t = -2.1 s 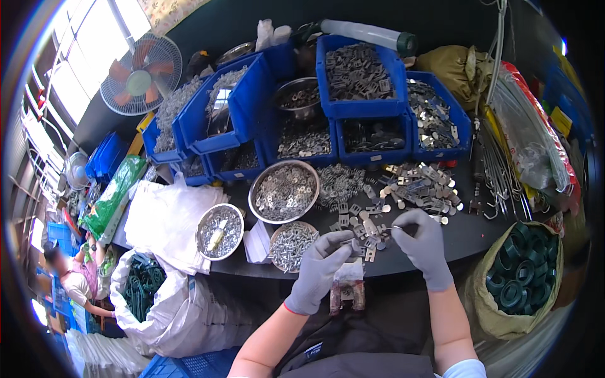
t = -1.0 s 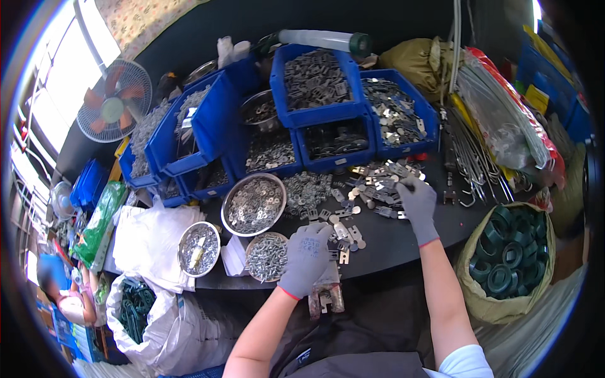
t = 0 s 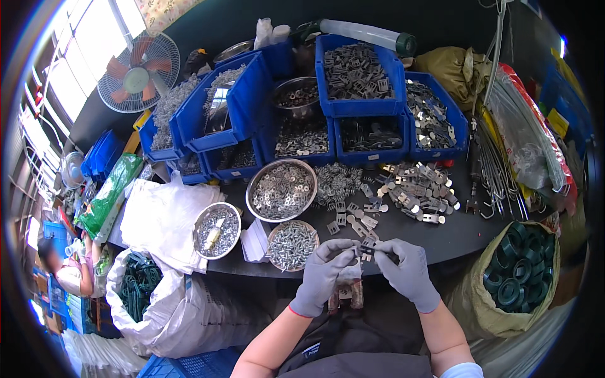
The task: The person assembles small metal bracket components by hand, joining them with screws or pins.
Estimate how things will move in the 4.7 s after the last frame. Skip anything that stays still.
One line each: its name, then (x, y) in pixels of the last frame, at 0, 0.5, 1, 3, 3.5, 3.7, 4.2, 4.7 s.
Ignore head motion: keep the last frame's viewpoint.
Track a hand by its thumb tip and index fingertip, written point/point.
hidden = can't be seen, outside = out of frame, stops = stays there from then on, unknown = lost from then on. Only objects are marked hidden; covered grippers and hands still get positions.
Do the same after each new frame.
forked metal plate: (370, 248) (385, 278) hidden hidden hidden hidden hidden hidden
forked metal plate: hidden hidden hidden (369, 260) (388, 271) (427, 214) hidden hidden
small square metal bracket: (357, 251) (374, 275) hidden hidden hidden hidden hidden hidden
small square metal bracket: hidden hidden hidden (355, 261) (381, 270) hidden hidden hidden
left hand: (349, 251)/(350, 243) (367, 273)/(372, 266) (342, 239)/(338, 235) (350, 263)/(354, 251) (377, 270)/(380, 259) (360, 220)/(346, 207) (359, 222)/(346, 218) (347, 247)/(348, 234)
right hand: (380, 254)/(378, 251) (395, 283)/(392, 282) (435, 201)/(436, 202) (378, 266)/(377, 257) (388, 280)/(386, 280) (424, 215)/(421, 222) (389, 227)/(388, 217) (390, 225)/(391, 223)

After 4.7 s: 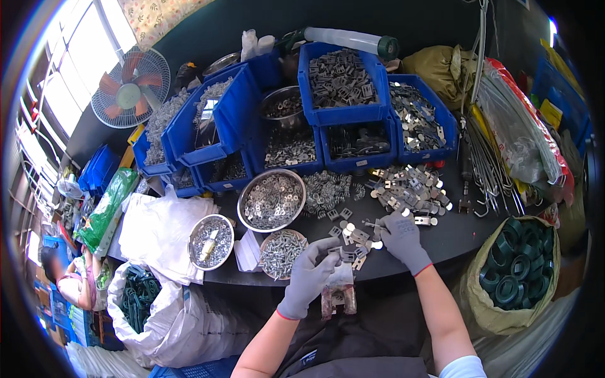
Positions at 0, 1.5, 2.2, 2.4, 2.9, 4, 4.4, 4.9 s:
forked metal plate: hidden (380, 229) (383, 238) (375, 244) (365, 281) hidden hidden hidden
forked metal plate: hidden hidden hidden hidden hidden (373, 247) (390, 240) (369, 273)
small square metal bracket: hidden hidden (336, 263) (336, 264) (354, 282) hidden hidden hidden
small square metal bracket: hidden hidden hidden hidden hidden (345, 245) (348, 257) (358, 274)
left hand: (337, 254)/(338, 241) (341, 233)/(338, 228) (331, 263)/(336, 252) (331, 267)/(334, 254) (346, 282)/(351, 270) (353, 246)/(348, 241) (347, 260)/(347, 251) (350, 275)/(354, 265)
right hand: (382, 230)/(383, 227) (395, 216)/(401, 211) (392, 242)/(393, 236) (384, 250)/(385, 247) (379, 285)/(377, 277) (376, 249)/(382, 238) (401, 244)/(401, 242) (382, 279)/(381, 275)

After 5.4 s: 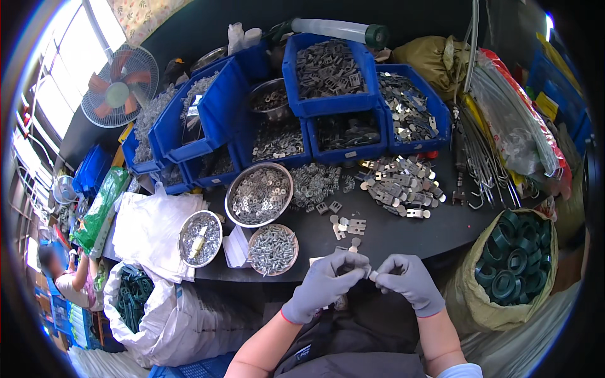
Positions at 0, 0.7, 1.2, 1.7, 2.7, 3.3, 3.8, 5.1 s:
forked metal plate: (354, 226) (354, 226) (349, 228) (344, 245) (409, 227) hidden hidden hidden
forked metal plate: hidden hidden hidden hidden (358, 232) (358, 232) (361, 228) (365, 270)
small square metal bracket: hidden hidden (318, 246) (333, 248) (402, 222) hidden hidden hidden
left hand: (362, 272)/(365, 262) (336, 210)/(339, 204) (315, 247)/(316, 236) (322, 251)/(323, 243) (348, 227)/(344, 220) (333, 234)/(332, 227) (336, 225)/(331, 224) (345, 271)/(349, 259)
right hand: (378, 277)/(379, 278) (394, 228)/(396, 220) (354, 230)/(351, 226) (361, 247)/(367, 242) (419, 234)/(419, 233) (391, 233)/(391, 222) (361, 229)/(359, 223) (374, 278)/(379, 275)

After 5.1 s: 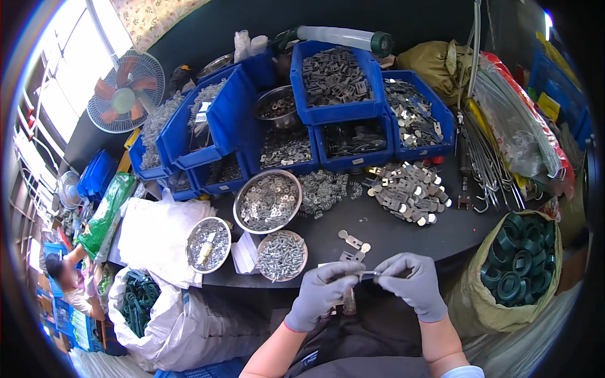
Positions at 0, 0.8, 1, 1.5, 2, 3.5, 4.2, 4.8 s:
forked metal plate: (372, 273) (435, 209) hidden hidden hidden hidden hidden hidden
forked metal plate: (360, 253) (360, 253) (364, 249) (373, 255) (380, 250) (446, 209) hidden hidden
small square metal bracket: (347, 257) (347, 257) (346, 249) (351, 249) (356, 249) hidden hidden hidden
left hand: (352, 275)/(357, 263) (347, 275)/(347, 265) (354, 270)/(351, 262) (353, 251)/(352, 244) (350, 251)/(352, 238) (370, 290)/(367, 264) (316, 303)/(318, 286) (355, 283)/(350, 267)
right hand: (382, 281)/(386, 278) (433, 212)/(434, 205) (375, 251)/(373, 240) (383, 256)/(384, 255) (391, 253)/(394, 253) (451, 202)/(449, 206) (346, 245)/(346, 231) (393, 171)/(399, 153)

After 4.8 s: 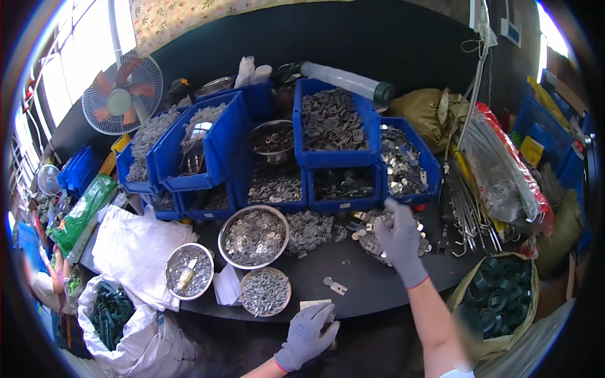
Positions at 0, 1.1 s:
left hand: (336, 322)/(333, 308) (333, 334)/(333, 322)
right hand: (380, 221)/(388, 204) (384, 159)/(386, 145)

